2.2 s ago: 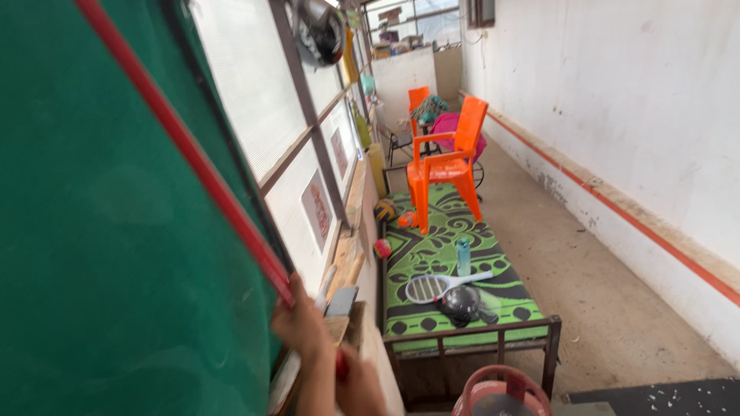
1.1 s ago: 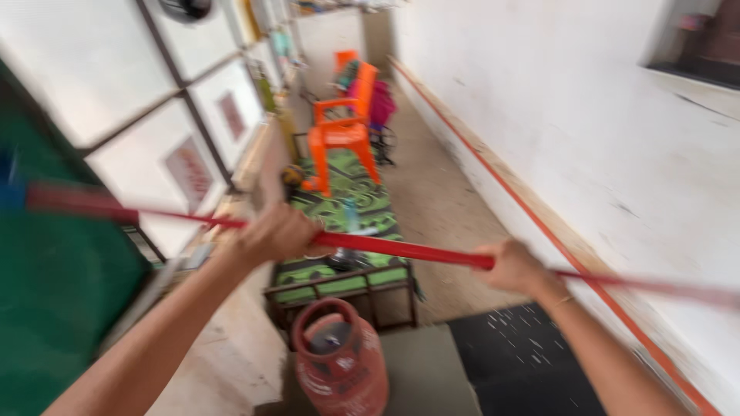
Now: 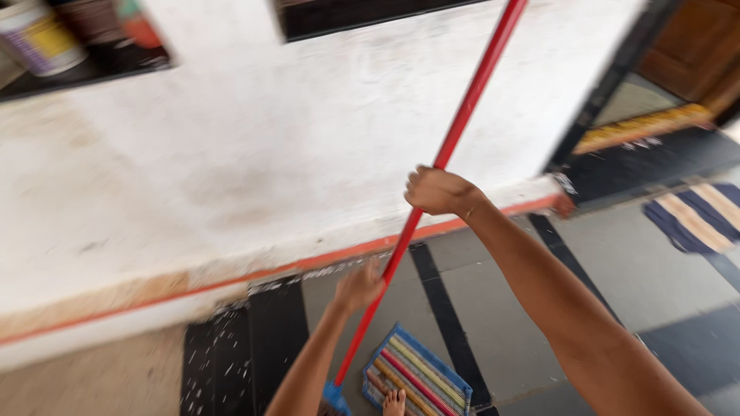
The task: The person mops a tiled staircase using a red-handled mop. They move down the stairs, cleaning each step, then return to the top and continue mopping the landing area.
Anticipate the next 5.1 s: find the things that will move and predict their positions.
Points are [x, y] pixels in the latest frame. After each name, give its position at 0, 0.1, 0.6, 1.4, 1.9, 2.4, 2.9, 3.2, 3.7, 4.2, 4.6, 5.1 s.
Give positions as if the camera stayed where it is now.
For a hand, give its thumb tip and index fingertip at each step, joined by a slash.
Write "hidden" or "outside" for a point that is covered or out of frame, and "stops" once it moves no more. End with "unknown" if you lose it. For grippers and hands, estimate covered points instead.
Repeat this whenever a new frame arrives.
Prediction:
red-handled string mop: [405, 239] [433, 246] [562, 272] outside outside outside outside outside outside outside outside outside
left hand: [382, 279]/[375, 260] [392, 231]/[384, 216] [699, 237]/[674, 224] outside outside outside outside outside outside outside outside outside
right hand: [423, 195]/[429, 197] [453, 212]/[456, 213] [515, 264]/[510, 254] outside outside outside outside outside outside outside outside outside

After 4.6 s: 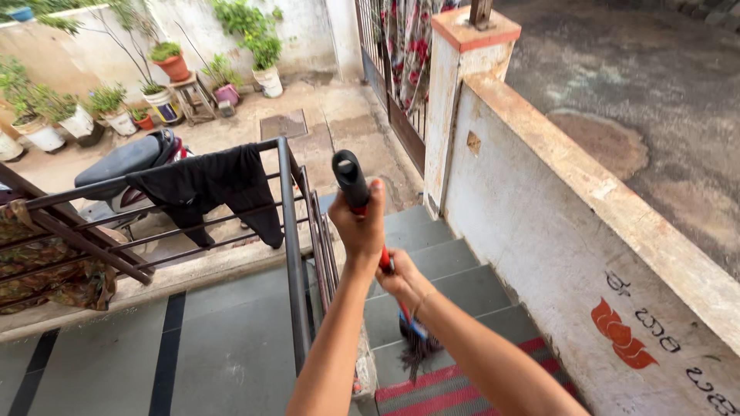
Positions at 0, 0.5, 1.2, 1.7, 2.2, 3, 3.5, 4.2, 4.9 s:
red-handled string mop: [391, 275] [369, 158] [376, 147] [348, 90] [366, 134] [351, 116] [361, 134] [369, 117] [360, 104]
left hand: [379, 182]/[375, 196] [358, 117]/[355, 129] [377, 137]/[374, 140] [351, 74]/[349, 78] [354, 118]/[354, 123] [313, 97]/[313, 100] [319, 130]/[321, 133] [348, 92]/[351, 94] [347, 64]/[351, 69]
right hand: [379, 248]/[380, 250] [372, 168]/[376, 172] [376, 158]/[374, 158] [354, 100]/[349, 101] [373, 142]/[372, 147] [330, 128]/[332, 130] [344, 149]/[345, 149] [371, 137]/[372, 139] [349, 130]/[350, 131]

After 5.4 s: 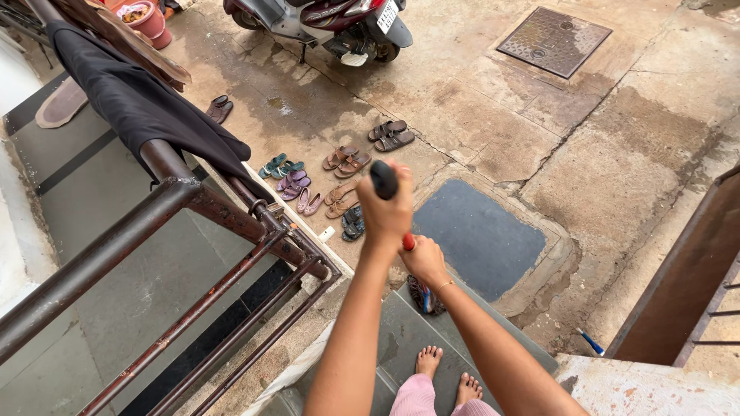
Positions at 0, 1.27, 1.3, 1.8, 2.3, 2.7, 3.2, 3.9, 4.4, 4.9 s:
red-handled string mop: [410, 245] [459, 311] [455, 309] [401, 310] [394, 350] [394, 359] outside outside outside outside
left hand: [406, 167]/[407, 180] [426, 227]/[424, 246] [422, 228]/[421, 248] [363, 255]/[355, 281] [398, 358]/[393, 364] [428, 401]/[416, 410] outside unknown
right hand: [400, 246]/[406, 247] [450, 309]/[457, 310] [448, 310]/[456, 309] [407, 302]/[416, 304] [443, 340]/[428, 332] [451, 384]/[432, 377] [382, 363]/[380, 361] outside outside outside

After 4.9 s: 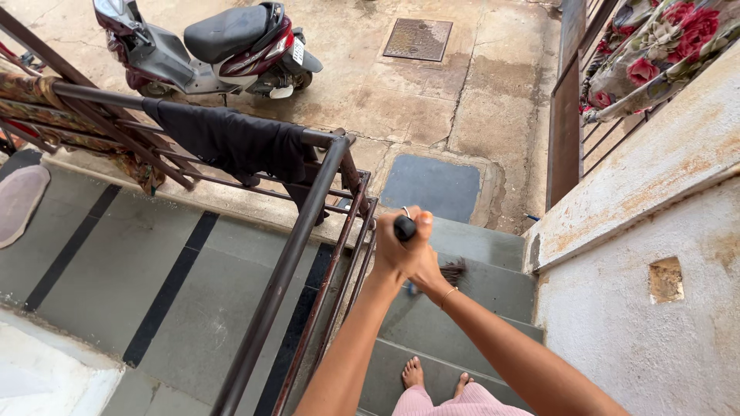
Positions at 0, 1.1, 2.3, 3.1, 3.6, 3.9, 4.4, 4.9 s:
red-handled string mop: [410, 260] [371, 303] [449, 283] [407, 254] [381, 255] [399, 259] [455, 277] [501, 289]
left hand: [431, 216]/[413, 237] [226, 335]/[235, 319] [412, 280]/[417, 305] [398, 240]/[388, 246] [352, 230]/[348, 238] [360, 226]/[355, 233] [419, 245]/[415, 251] [468, 285]/[484, 297]
right hand: [391, 254]/[400, 250] [319, 320]/[323, 321] [413, 293]/[413, 296] [380, 262]/[376, 262] [354, 265]/[356, 264] [368, 266]/[368, 263] [423, 280]/[424, 278] [468, 299]/[466, 299]

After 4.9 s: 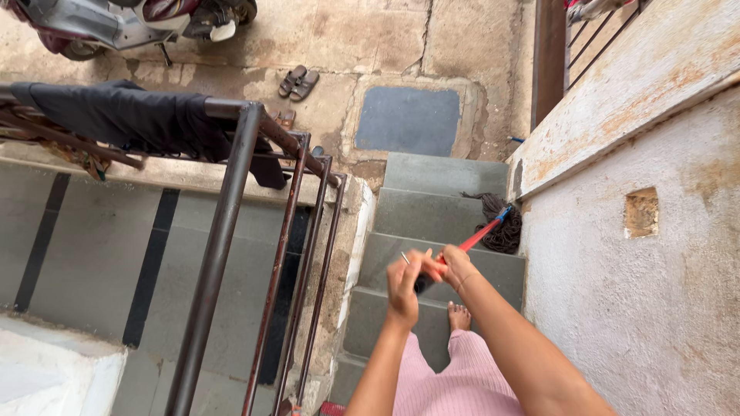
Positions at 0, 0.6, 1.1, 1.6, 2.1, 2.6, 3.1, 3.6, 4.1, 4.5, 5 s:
red-handled string mop: [466, 245] [393, 222] [364, 216] outside outside outside outside outside outside outside [249, 389]
left hand: [414, 263]/[434, 271] [376, 256]/[378, 284] [445, 308]/[420, 305] unknown
right hand: [439, 251]/[438, 251] [383, 233]/[386, 234] [397, 237]/[376, 224] [527, 268]/[539, 226] outside outside outside outside outside outside/[266, 411] [198, 403]/[208, 389]

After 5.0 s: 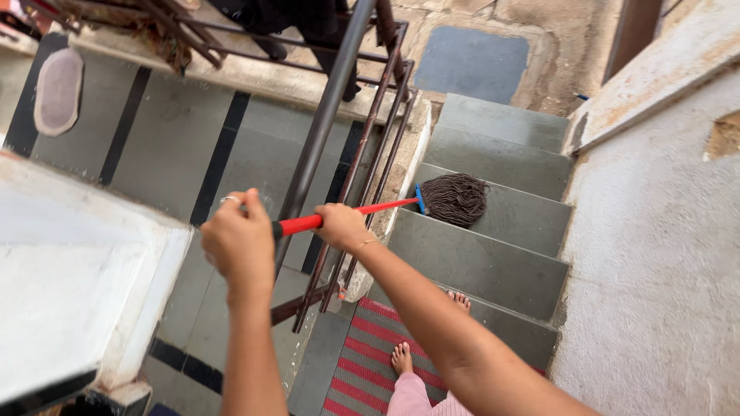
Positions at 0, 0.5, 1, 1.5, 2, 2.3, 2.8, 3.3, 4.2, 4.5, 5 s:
red-handled string mop: [368, 209] [352, 213] [408, 201] [511, 209] [437, 205] [406, 205] [451, 257] [470, 399] outside outside outside
left hand: [251, 193]/[250, 200] [223, 194]/[228, 208] [306, 155]/[305, 164] [434, 169]/[453, 187] [347, 213]/[367, 234] [363, 253]/[372, 268] [472, 288]/[457, 317] outside unknown
right hand: [313, 230]/[319, 223] [295, 229]/[304, 224] [357, 203]/[367, 202] [471, 210]/[481, 205] [401, 209]/[407, 210] [378, 213]/[383, 214] [426, 223]/[430, 232] [428, 292]/[421, 280] [285, 356]/[317, 360] [295, 310]/[317, 305] [304, 315]/[326, 304]

